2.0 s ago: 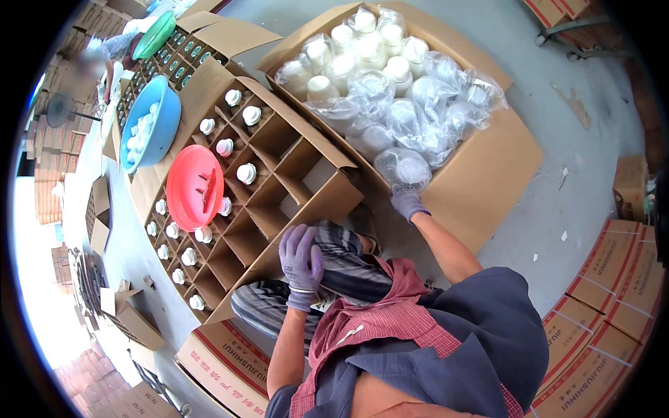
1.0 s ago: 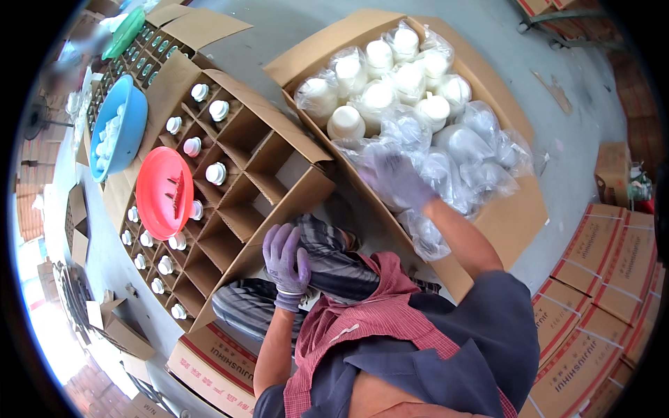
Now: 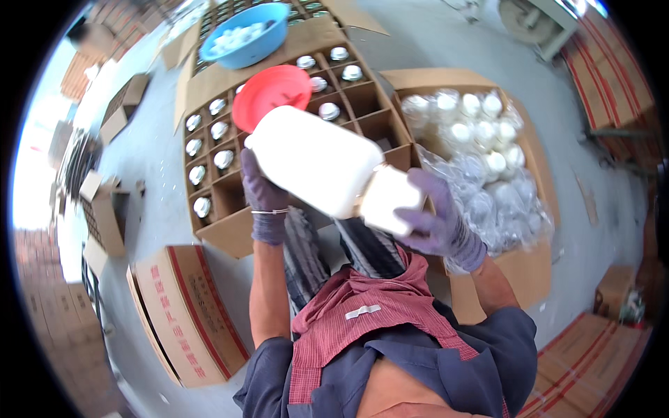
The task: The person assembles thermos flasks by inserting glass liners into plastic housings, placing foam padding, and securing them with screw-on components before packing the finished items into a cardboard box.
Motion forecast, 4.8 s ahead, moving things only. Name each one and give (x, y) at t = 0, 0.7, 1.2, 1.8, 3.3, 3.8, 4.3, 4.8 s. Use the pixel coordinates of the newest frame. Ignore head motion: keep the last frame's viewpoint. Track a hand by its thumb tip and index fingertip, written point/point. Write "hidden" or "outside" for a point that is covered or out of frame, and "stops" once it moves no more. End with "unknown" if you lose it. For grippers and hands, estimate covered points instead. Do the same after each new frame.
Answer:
white thermos housing: (314, 162) (297, 290) (309, 288) (309, 290) (309, 290) (314, 277) (328, 273) (328, 273)
white cup cap: (393, 200) (279, 102) stops
white thermos base with black plug: hidden (306, 258) (306, 253) (311, 275) (293, 201) (315, 154) stops
silver glass liner: (203, 208) (203, 208) (203, 208) (203, 208) (203, 208) (203, 208) (199, 213) (244, 216)
left hand: (242, 154)/(267, 134) (278, 247)/(301, 241) (271, 264)/(289, 254) (267, 283)/(269, 254) (309, 235)/(308, 205) (293, 238)/(302, 223) (199, 252)/(204, 243) (214, 216)/(213, 191)
right hand: (400, 232)/(398, 207) (299, 261)/(282, 242) (333, 256)/(326, 246) (352, 223)/(345, 194) (303, 227)/(278, 199) (258, 176)/(265, 160) (207, 215)/(190, 202) (299, 232)/(276, 203)

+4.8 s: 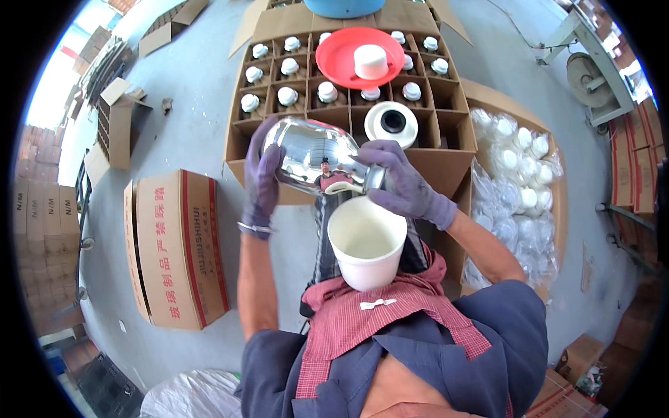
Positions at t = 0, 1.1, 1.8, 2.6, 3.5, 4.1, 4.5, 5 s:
white thermos housing: (367, 245) (342, 250) (341, 214) (380, 248) (380, 248) (380, 248) (380, 248) (381, 263)
white thermos base with black plug: (391, 124) (391, 124) (391, 124) (364, 125) (380, 160) (387, 128) (375, 192) (381, 228)
silver glass liner: (317, 157) hidden hidden (378, 231) (378, 231) (378, 231) (378, 231) hidden
left hand: (278, 146)/(279, 120) (347, 259)/(335, 224) (324, 202)/(321, 192) (354, 121)/(372, 108) (348, 139)/(391, 137) (410, 185)/(421, 127) (367, 236)/(391, 194) (379, 263)/(398, 225)
right hand: (369, 193)/(363, 155) (356, 273)/(350, 197) (388, 259)/(387, 230) (371, 128)/(376, 101) (386, 182)/(369, 145) (375, 149)/(381, 102) (387, 165)/(390, 178) (374, 201)/(363, 195)

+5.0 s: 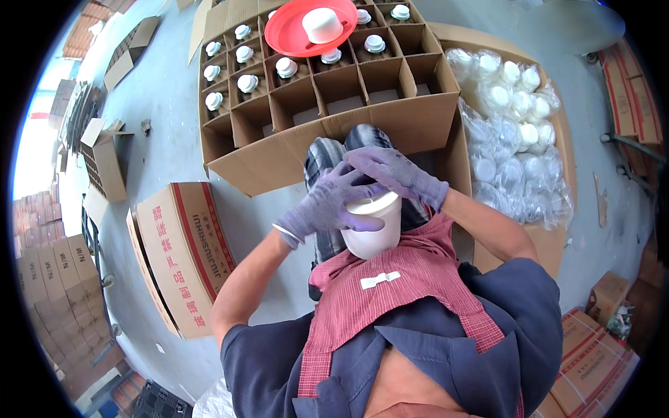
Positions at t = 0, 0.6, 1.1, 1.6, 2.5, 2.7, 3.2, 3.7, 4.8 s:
white thermos housing: (372, 230) (399, 229) (404, 200) (390, 168) (233, 111) (224, 101) (257, 99) (303, 189) (304, 177)
white cup cap: (322, 25) (322, 25) (322, 25) (322, 25) (309, 24) (289, 82) (318, 144) hidden hidden
white thermos base with black plug: (370, 191) (438, 210) (438, 180) hidden hidden hidden (217, 71) (317, 165) (346, 159)
red two-pronged wrench: hidden hidden hidden hidden hidden (321, 30) (321, 30) (316, 24) (367, 142)
left hand: (376, 228)/(388, 184) (360, 211)/(362, 213) (366, 187)/(373, 168) (388, 184)/(403, 168) (267, 150)/(251, 135) (267, 128)/(255, 113) (281, 144)/(274, 133) (273, 183)/(280, 180) (250, 173)/(253, 168)
right hand: (356, 163)/(345, 160) (441, 215)/(448, 195) (433, 154)/(419, 136) (431, 125)/(397, 132) (314, 38)/(292, 16) (303, 92)/(285, 56) (316, 118)/(294, 145) (312, 35)/(317, 32) (349, 135)/(351, 149)

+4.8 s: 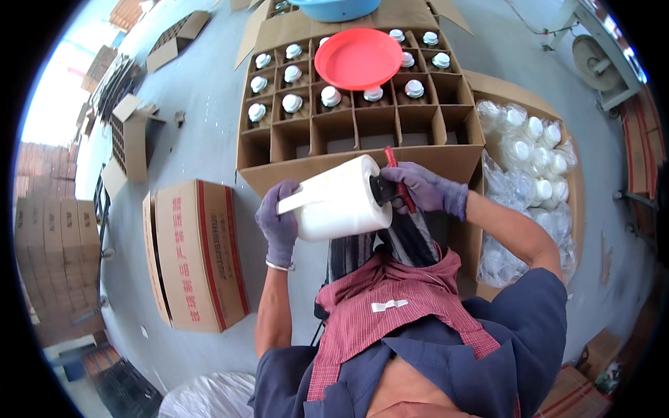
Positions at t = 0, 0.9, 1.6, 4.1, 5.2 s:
white thermos housing: (337, 201) (409, 240) (409, 240) (496, 130) (513, 142)
white cup cap: hidden (408, 185) (408, 185) (505, 105) (515, 143)
red two-pronged wrench: (398, 180) (376, 67) stops
clear plastic bag: hidden (512, 172) (491, 103) (497, 117) (512, 141)
left hand: (286, 187)/(289, 183) (314, 195)/(306, 172) (435, 152)/(432, 99) (479, 127)/(483, 120) (497, 139)/(503, 137)
right hand: (383, 170)/(382, 183) (506, 155)/(524, 160) (520, 29)/(503, 23) (506, 188)/(515, 177) (515, 152)/(515, 152)

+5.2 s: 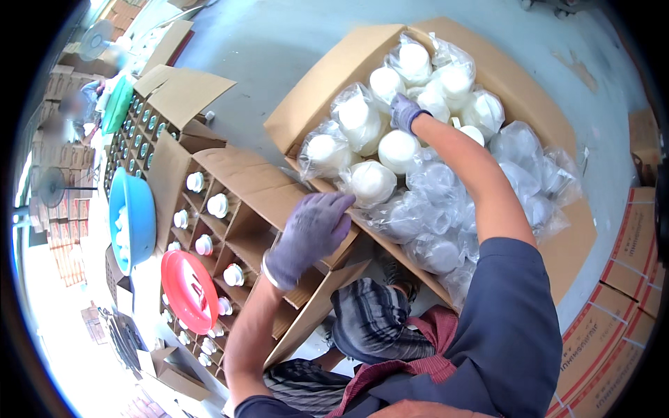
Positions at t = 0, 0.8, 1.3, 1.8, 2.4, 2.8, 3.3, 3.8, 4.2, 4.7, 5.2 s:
white thermos housing: (398, 154) (275, 373) (274, 392) (335, 405) (341, 410) (336, 417) (340, 412) (340, 412) (340, 412) (341, 403) (348, 395)
white cup cap: (398, 148) (352, 367) (288, 402) (184, 323) stops
white thermos base with black plug: hidden hidden hidden (310, 392) (313, 393) (316, 399) (326, 393) (259, 396) (271, 385) (284, 292) (281, 310)
silver glass liner: (234, 276) (234, 276) (234, 276) (234, 276) (234, 276) (234, 276) (234, 276) (234, 276) (234, 276) (234, 276) (212, 307)
left hand: (346, 219)/(352, 199) (239, 373)/(238, 343) (246, 398)/(242, 381) (284, 401)/(289, 388) outside (279, 402)/(287, 382) outside/(273, 408) (241, 409)/(251, 387) (307, 397)/(289, 400) (315, 377)/(309, 365) (278, 366)/(273, 347)
right hand: (402, 123)/(403, 121) (378, 360)/(355, 307) (315, 397)/(269, 416) (246, 387)/(228, 371) (328, 390)/(318, 378) outside/(331, 416) (342, 383)/(326, 355) (279, 398)/(246, 403) (284, 381)/(258, 365) (271, 271)/(266, 240) (224, 299)/(195, 286)

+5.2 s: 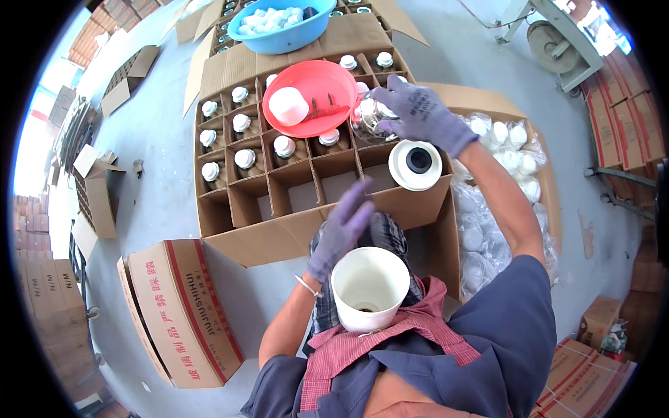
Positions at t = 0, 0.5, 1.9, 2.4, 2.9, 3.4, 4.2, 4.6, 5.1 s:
white thermos housing: (369, 289) (369, 289) (348, 307) (368, 297) (368, 296) (388, 345) (388, 345) (388, 345) (384, 341)
white thermos base with black plug: (415, 164) (415, 164) (415, 164) (415, 164) (407, 160) (387, 212) (343, 204) (386, 256) (379, 291)
silver glass liner: (373, 117) (336, 217) hidden (372, 291) (375, 286) (376, 303) (376, 303) hidden hidden
left hand: (368, 205)/(373, 188) (299, 197)/(303, 162) (341, 295)/(343, 273) (370, 271)/(354, 269) (373, 295)/(357, 278) (407, 245)/(379, 181) (365, 238)/(340, 163) (373, 300)/(410, 283) (368, 319)/(395, 285)
right hand: (384, 123)/(378, 95) (388, 262)/(387, 222) (373, 343)/(373, 280) (401, 267)/(399, 255) (410, 169)/(398, 145) (385, 209)/(390, 177) (341, 197)/(363, 159) (377, 250)/(370, 251) (378, 255)/(365, 248)

